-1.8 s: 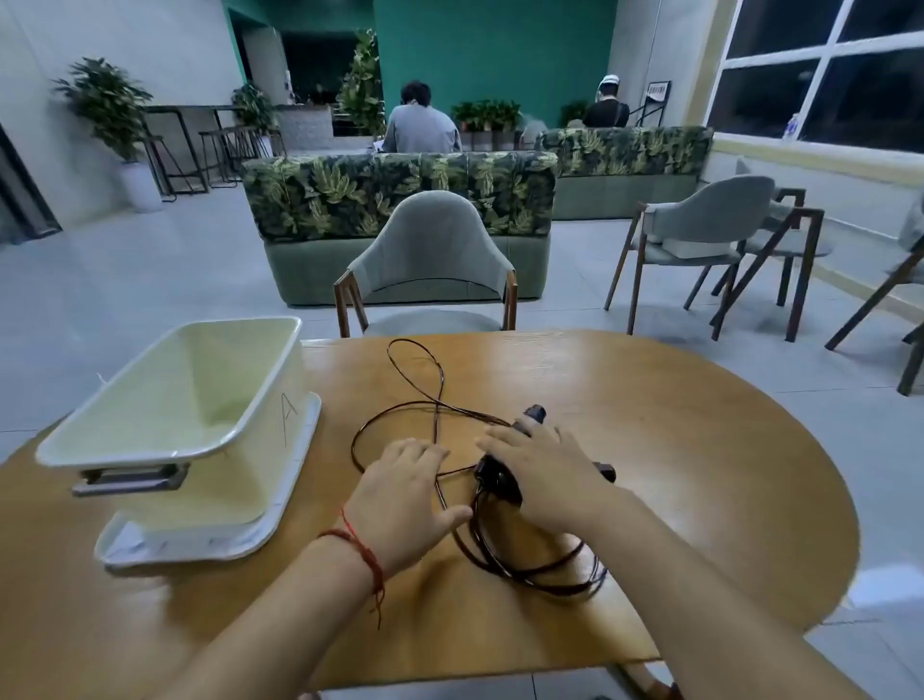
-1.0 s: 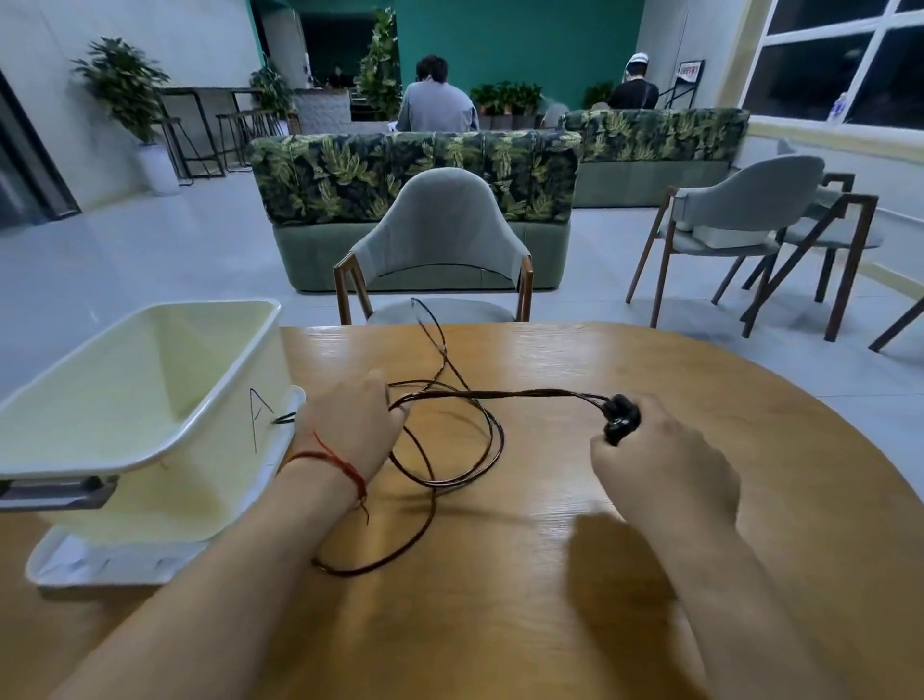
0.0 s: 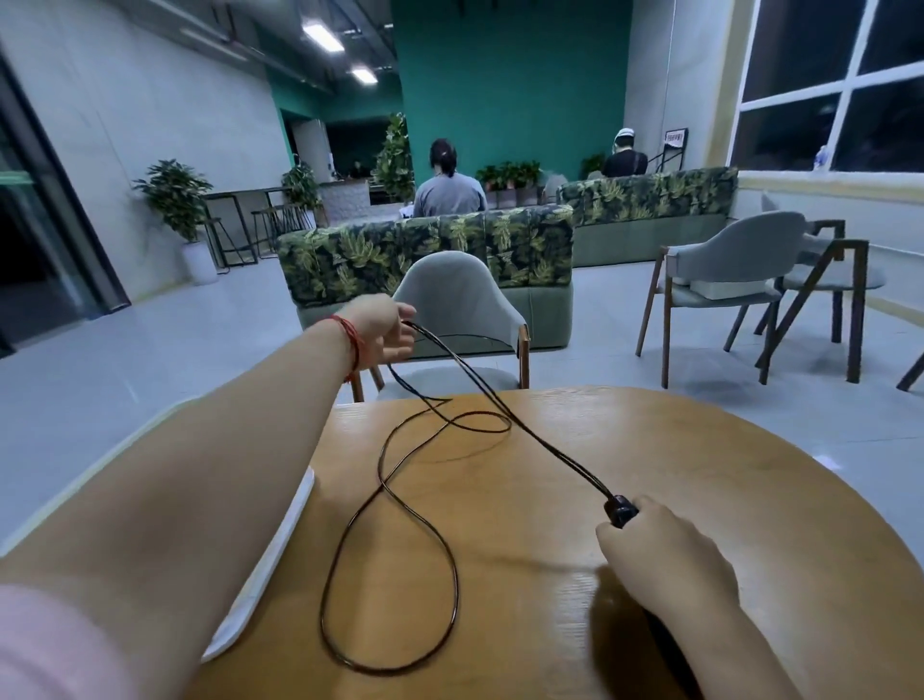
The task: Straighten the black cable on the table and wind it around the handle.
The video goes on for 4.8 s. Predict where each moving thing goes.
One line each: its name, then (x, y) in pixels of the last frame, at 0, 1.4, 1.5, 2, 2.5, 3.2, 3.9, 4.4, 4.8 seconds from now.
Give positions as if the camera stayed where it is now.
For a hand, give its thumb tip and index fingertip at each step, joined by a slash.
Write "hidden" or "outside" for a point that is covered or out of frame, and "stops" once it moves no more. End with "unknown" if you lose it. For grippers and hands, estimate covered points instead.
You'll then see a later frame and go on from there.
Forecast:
black jump rope with foam handles: (619, 511) (592, 526) (581, 524) (497, 544) (455, 517) (435, 519) (318, 480) (342, 494) (332, 490)
left hand: (392, 336)/(417, 322) (383, 389)/(378, 385) (381, 395)/(369, 386) (453, 503)/(453, 503) (467, 552)/(456, 477) (442, 574)/(461, 530) (349, 504)/(372, 480) (363, 492)/(386, 495) (363, 478)/(352, 483)
right hand: (616, 526)/(626, 533) (590, 542)/(600, 554) (572, 543)/(584, 555) (468, 480)/(481, 496) (437, 461)/(445, 480) (405, 486)/(426, 495) (436, 474)/(458, 522) (390, 540)/(399, 582) (450, 525)/(472, 542)

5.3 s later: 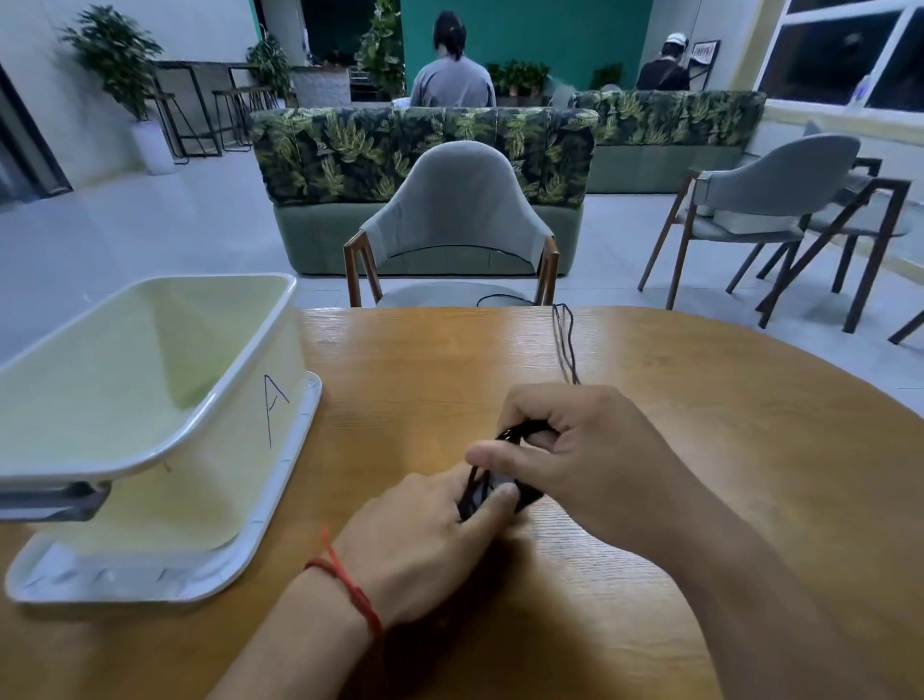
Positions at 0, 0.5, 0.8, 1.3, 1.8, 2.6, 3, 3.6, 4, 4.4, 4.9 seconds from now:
black jump rope with foam handles: (498, 483) (542, 526) (476, 450) (396, 409) (470, 463) (522, 515) (384, 413) (452, 459) (506, 516) (505, 494) (376, 413)
left hand: (521, 484)/(505, 491) (491, 509)/(535, 441) (422, 456)/(480, 453) (358, 411)/(401, 427) (496, 458)/(494, 470) (466, 489)/(504, 439) (342, 419)/(418, 440) (429, 427)/(467, 446) (538, 561)/(507, 457) (498, 502)/(502, 424) (326, 369)/(420, 407)
right hand: (471, 456)/(522, 463) (544, 449)/(547, 451) (485, 460)/(492, 468) (423, 498)/(452, 525) (479, 443)/(499, 461) (495, 467)/(501, 464) (443, 454)/(449, 474) (450, 467)/(468, 473) (487, 470)/(509, 466) (489, 452)/(502, 460) (471, 453)/(486, 479)

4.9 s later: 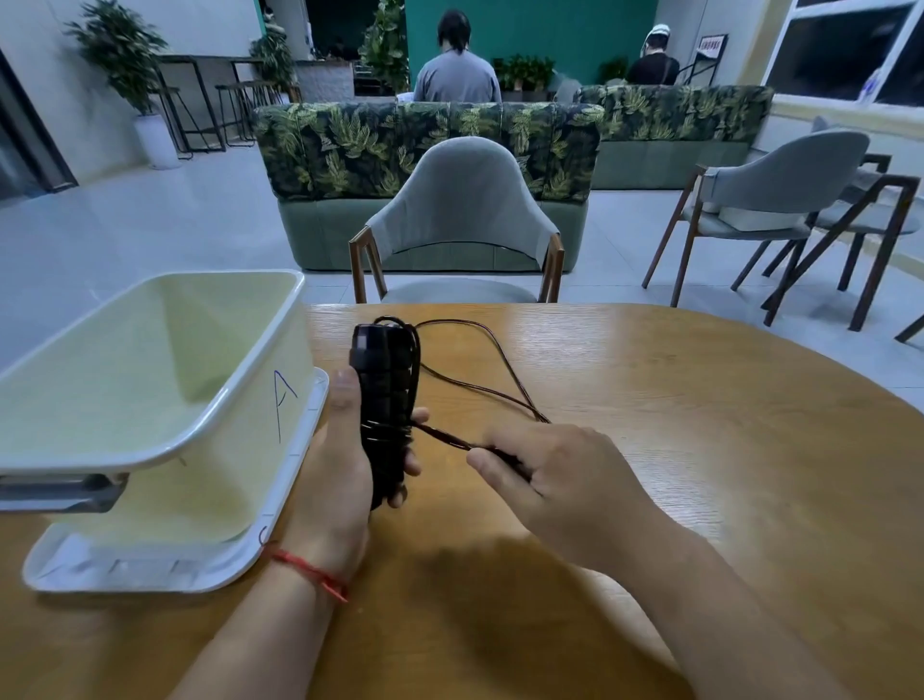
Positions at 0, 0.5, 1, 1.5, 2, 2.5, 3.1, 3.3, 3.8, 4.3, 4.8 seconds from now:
black jump rope with foam handles: (385, 408) (463, 442) (526, 524) (479, 444) (384, 406) (466, 441) (518, 524) (512, 501) (449, 412) (453, 440) (511, 524)
left hand: (337, 365)/(429, 402) (488, 453)/(482, 400) (549, 558)/(520, 429) (454, 434)/(492, 418) (335, 365)/(420, 376) (495, 460)/(477, 381) (531, 547)/(510, 455) (511, 502)/(508, 426) (454, 423)/(448, 382) (468, 468)/(447, 392) (544, 575)/(511, 484)
right hand: (479, 448)/(493, 474) (487, 417)/(499, 440) (507, 472)/(533, 478) (480, 439)/(480, 453) (501, 423)/(526, 463) (498, 435)/(508, 455) (508, 475)/(536, 464) (505, 445)/(530, 469) (508, 435)/(479, 442) (481, 465)/(505, 490) (502, 485)/(527, 477)

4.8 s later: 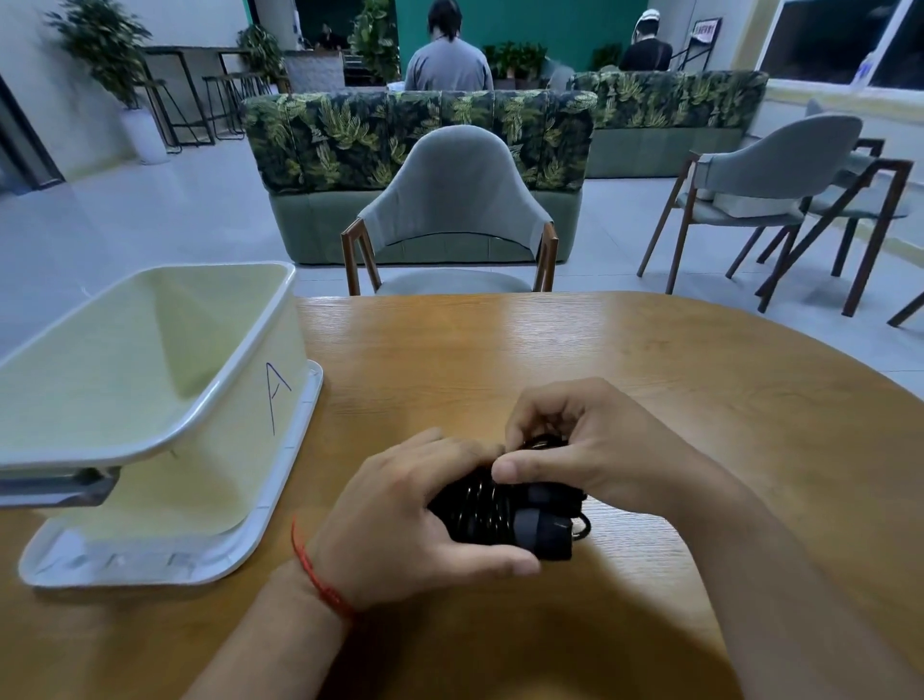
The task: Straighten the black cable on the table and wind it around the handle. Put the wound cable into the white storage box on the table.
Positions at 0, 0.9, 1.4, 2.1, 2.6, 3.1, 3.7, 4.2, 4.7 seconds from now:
black jump rope with foam handles: (502, 508) (435, 400) (454, 395) (370, 384) outside (86, 420) (356, 359) stops
white storage box marked A: (165, 393) (165, 393) (165, 393) (165, 393) (165, 393) (165, 393) (165, 393) (249, 312) (477, 351)
white box lid with gray handle: (185, 538) (185, 538) (185, 538) (185, 538) (185, 538) (185, 538) (185, 538) (185, 538) (177, 463)
left hand: (537, 559)/(504, 471) (409, 390)/(434, 353) (450, 407)/(429, 346) (416, 401)/(367, 315) outside outside/(5, 411) outside (11, 282)/(41, 266) (291, 525)/(257, 475)
right hand: (496, 472)/(520, 463) (471, 402)/(433, 390) (436, 407)/(430, 376) (412, 362)/(395, 341) (84, 233)/(145, 190) (159, 410)/(184, 387) (238, 281)/(266, 236) (363, 318)/(369, 325) (541, 381)/(540, 358)

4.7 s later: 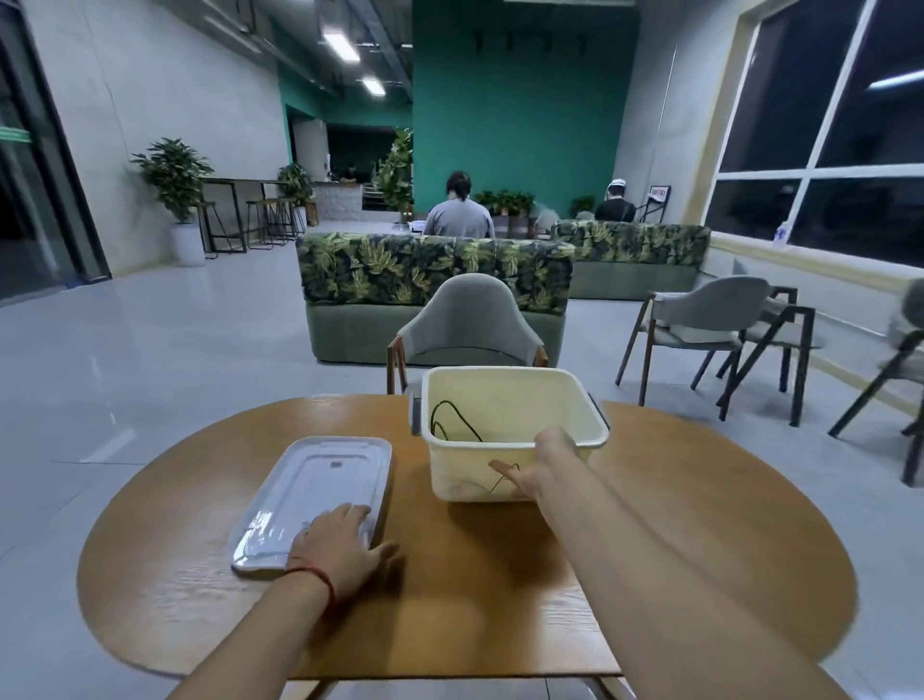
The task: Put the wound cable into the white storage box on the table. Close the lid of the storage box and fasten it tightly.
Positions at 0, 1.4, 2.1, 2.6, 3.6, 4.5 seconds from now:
white storage box marked A: (508, 433) (501, 467) (501, 467) (501, 467) (501, 477) (461, 497)
white box lid with gray handle: (318, 498) (515, 365) (490, 415) (484, 424) (500, 425) (459, 434)
left hand: (393, 537)/(362, 510) (420, 337)/(421, 331) (400, 405)/(413, 422) (403, 408)/(421, 410) (505, 428)/(478, 397) (490, 424)/(470, 399)
right hand: (544, 450)/(542, 439) (602, 346)/(603, 340) (495, 412)/(497, 396) (476, 431)/(484, 405) (580, 407)/(572, 419) (502, 427)/(499, 422)

